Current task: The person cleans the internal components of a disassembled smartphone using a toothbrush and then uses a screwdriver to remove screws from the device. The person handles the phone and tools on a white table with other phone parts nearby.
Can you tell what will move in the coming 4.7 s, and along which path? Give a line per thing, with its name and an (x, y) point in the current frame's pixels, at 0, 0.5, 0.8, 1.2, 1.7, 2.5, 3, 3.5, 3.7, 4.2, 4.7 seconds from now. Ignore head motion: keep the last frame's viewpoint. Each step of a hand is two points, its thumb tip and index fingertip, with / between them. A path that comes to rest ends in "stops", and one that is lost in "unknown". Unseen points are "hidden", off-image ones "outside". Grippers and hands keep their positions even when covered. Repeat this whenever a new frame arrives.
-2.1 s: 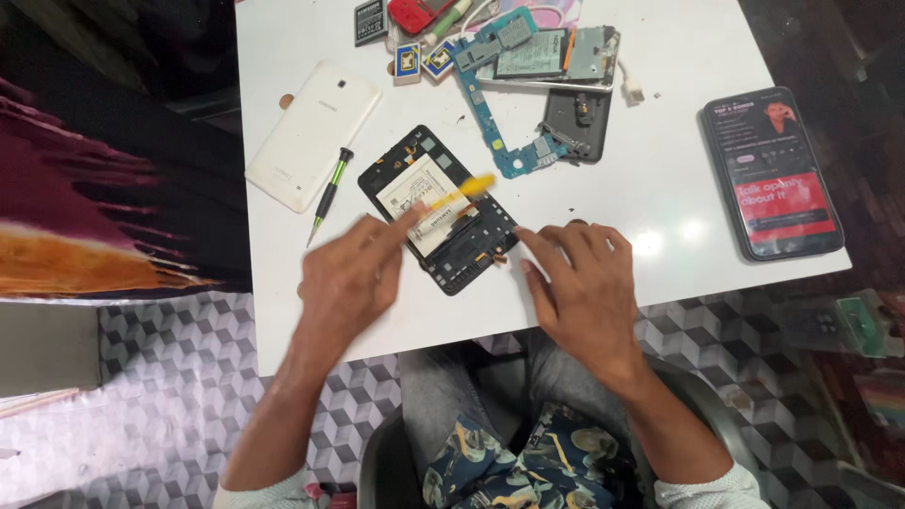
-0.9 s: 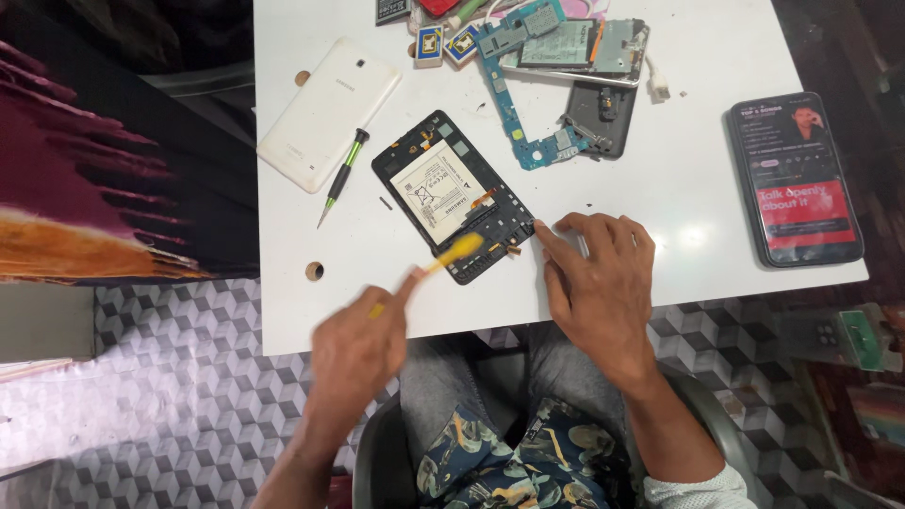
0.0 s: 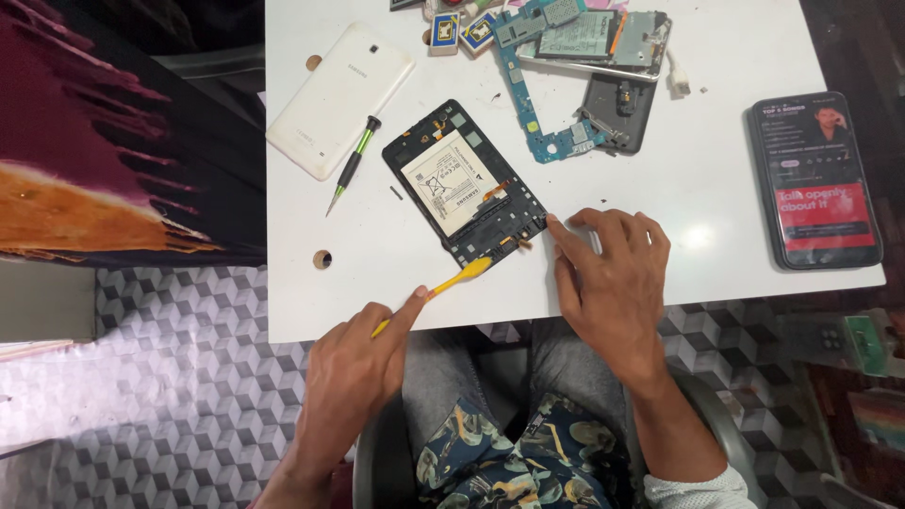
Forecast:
yellow and purple toothbrush: (426, 294) (416, 295) (469, 258) (437, 277) (417, 282) (390, 281) (369, 272) (368, 243) (380, 277) (388, 283) (377, 261)
left hand: (400, 331)/(421, 287) (389, 335)/(416, 283) (437, 297)/(463, 252) (407, 315)/(434, 270) (388, 319)/(406, 277) (370, 314)/(387, 284) (348, 306)/(363, 271) (356, 274)/(366, 235) (361, 310)/(373, 275) (370, 324)/(379, 286) (364, 293)/(371, 257)
right hand: (562, 257)/(551, 220) (560, 258)/(550, 220) (562, 259)/(552, 220) (559, 261)/(548, 227) (535, 248)/(525, 204) stops

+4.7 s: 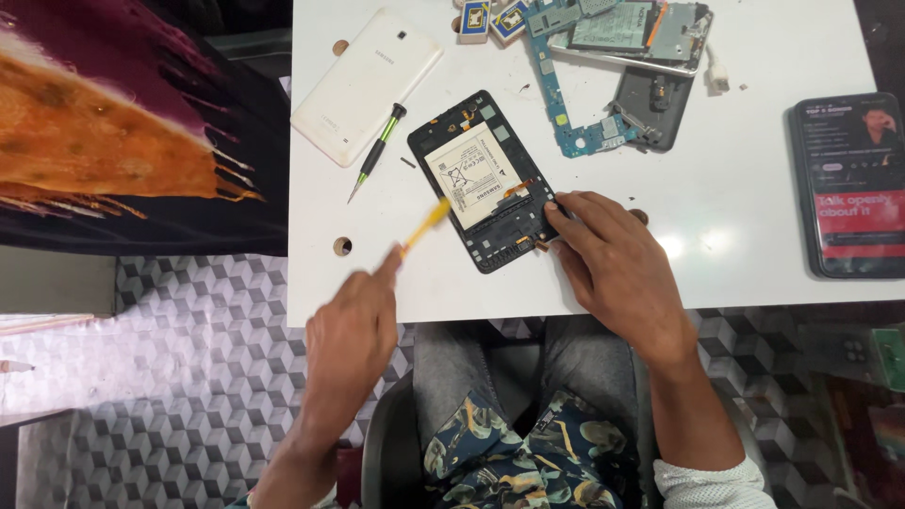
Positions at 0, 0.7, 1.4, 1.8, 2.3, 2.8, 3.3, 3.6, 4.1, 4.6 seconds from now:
yellow and purple toothbrush: (400, 250) (417, 160) (469, 175) (475, 192) (475, 204) (443, 225) (420, 190) (436, 154) (465, 172) (476, 240)
left hand: (386, 282)/(394, 246) (403, 182)/(417, 153) (452, 194)/(474, 159) (452, 209)/(478, 179) (445, 228)/(472, 191) (418, 255)/(434, 222) (405, 229)/(417, 193) (422, 190)/(434, 155) (448, 191)/(469, 173) (446, 270)/(470, 234)
right hand: (560, 245)/(552, 206) (563, 247)/(555, 208) (564, 248)/(556, 209) (563, 247)/(558, 210) (564, 251)/(558, 207) (569, 247)/(558, 206) (569, 251)/(558, 208) (570, 251)/(555, 208) (570, 250)/(557, 208) (583, 244)/(565, 211)

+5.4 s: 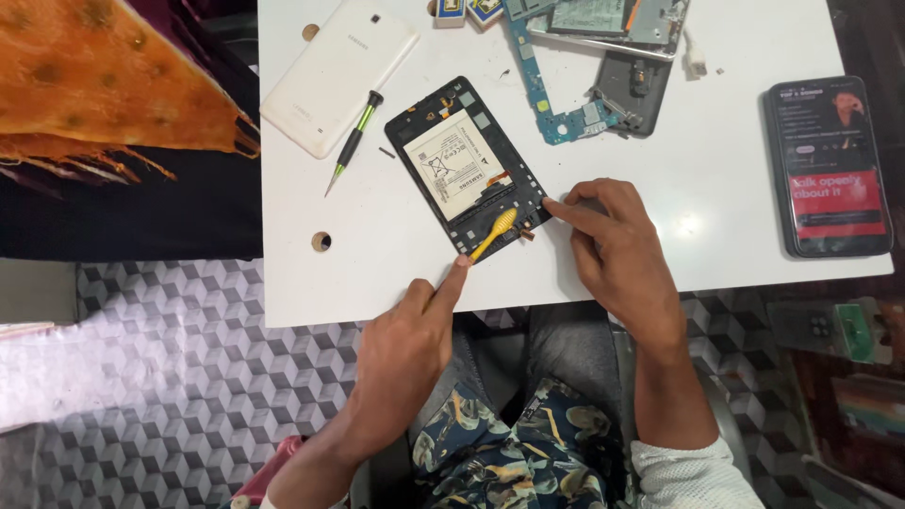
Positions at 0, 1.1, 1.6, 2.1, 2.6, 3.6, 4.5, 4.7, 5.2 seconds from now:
yellow and purple toothbrush: (468, 260) (446, 276) (452, 269) (388, 250) (340, 222) (350, 208) (359, 185) (383, 202) (374, 194)
opened black phone body with white battery: (468, 170) (468, 170) (468, 170) (468, 170) (444, 170) (468, 181) (479, 186) stops
left hand: (431, 307)/(449, 257) (414, 313)/(439, 268) (419, 308)/(447, 259) (381, 274)/(383, 242) (346, 257)/(348, 225) (346, 245)/(344, 205) (352, 222)/(357, 180) (364, 238)/(381, 198) (357, 232)/(372, 186)
right hand: (577, 236)/(548, 202) (576, 235)/(550, 204) (581, 234)/(552, 202) (539, 242)/(546, 205) (421, 224)/(460, 103) (487, 232)/(457, 112) (507, 242)/(454, 132) stops

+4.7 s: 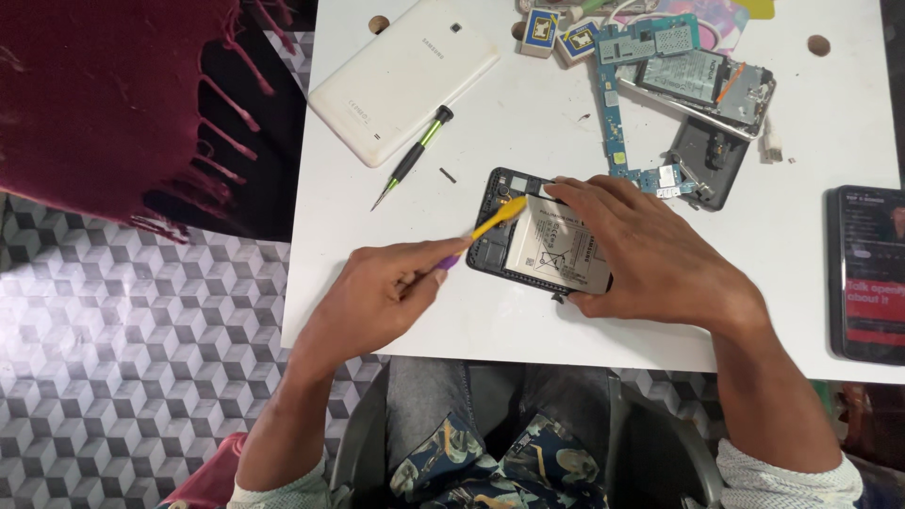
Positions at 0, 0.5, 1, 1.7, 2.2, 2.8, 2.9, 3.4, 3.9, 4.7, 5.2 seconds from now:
yellow and purple toothbrush: (465, 242) (462, 233) (457, 230) (467, 92) (458, 114) (461, 126) (461, 125) (456, 121) (478, 156) (472, 234) (474, 233)
opened black phone body with white battery: (561, 243) (559, 243) (562, 246) (566, 264) (560, 249) (556, 240) (555, 241) (555, 244) (555, 258) (569, 253) (566, 253)
left hand: (437, 276)/(464, 237) (435, 271)/(461, 224) (433, 263)/(457, 223) (461, 134)/(461, 76) (459, 160)/(450, 105) (455, 172)/(447, 121) (455, 169)/(446, 120) (450, 166)/(446, 115) (451, 180)/(479, 138) (448, 260)/(470, 221) (453, 253)/(474, 216)
right hand: (583, 311)/(554, 181) (579, 308)/(553, 182) (577, 313)/(556, 186) (550, 278)/(548, 188) (520, 287)/(515, 211) (518, 284)/(512, 205) (518, 283)/(512, 206) (516, 284)/(509, 205) (564, 322)/(579, 195) stops

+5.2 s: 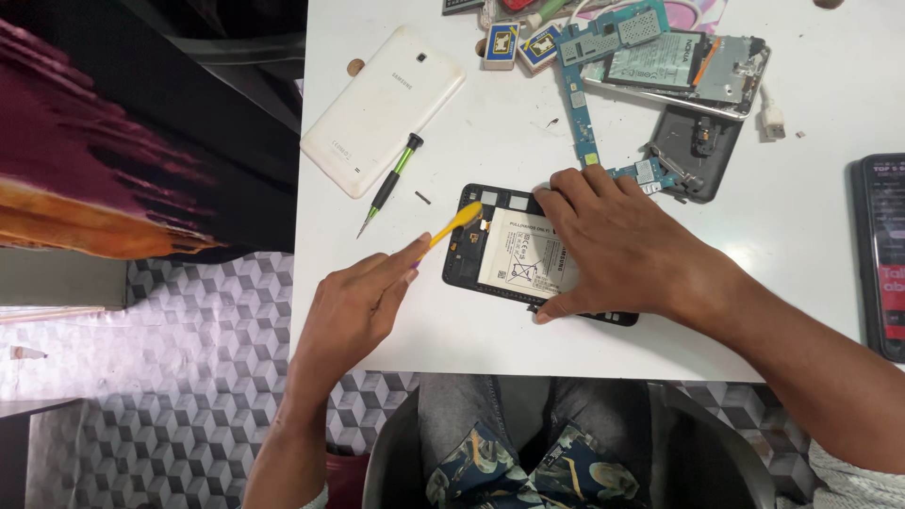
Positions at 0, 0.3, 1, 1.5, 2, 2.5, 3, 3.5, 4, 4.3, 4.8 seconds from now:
yellow and purple toothbrush: (424, 247) (425, 246) (413, 253) (448, 210) stops
opened black phone body with white battery: (543, 254) (543, 254) (544, 256) (546, 258) (557, 264) (569, 265) (570, 267) (561, 267) stops
green and black screwdriver: (389, 185) (389, 185) (389, 185) (389, 185) (388, 184) (377, 184) (407, 227) (407, 240) stops
left hand: (411, 270)/(426, 230) (408, 274)/(426, 232) (404, 273)/(417, 238) (416, 237)/(413, 187) (395, 213)/(373, 193) (376, 197)/(357, 200) (433, 237)/(427, 219) (433, 244)/(438, 230) (436, 246)/(442, 233) stops
right hand: (544, 328)/(544, 191) (543, 328)/(544, 193) (544, 328)/(546, 192) (544, 332)/(549, 194) (557, 331)/(556, 195) (582, 333)/(554, 205) stops

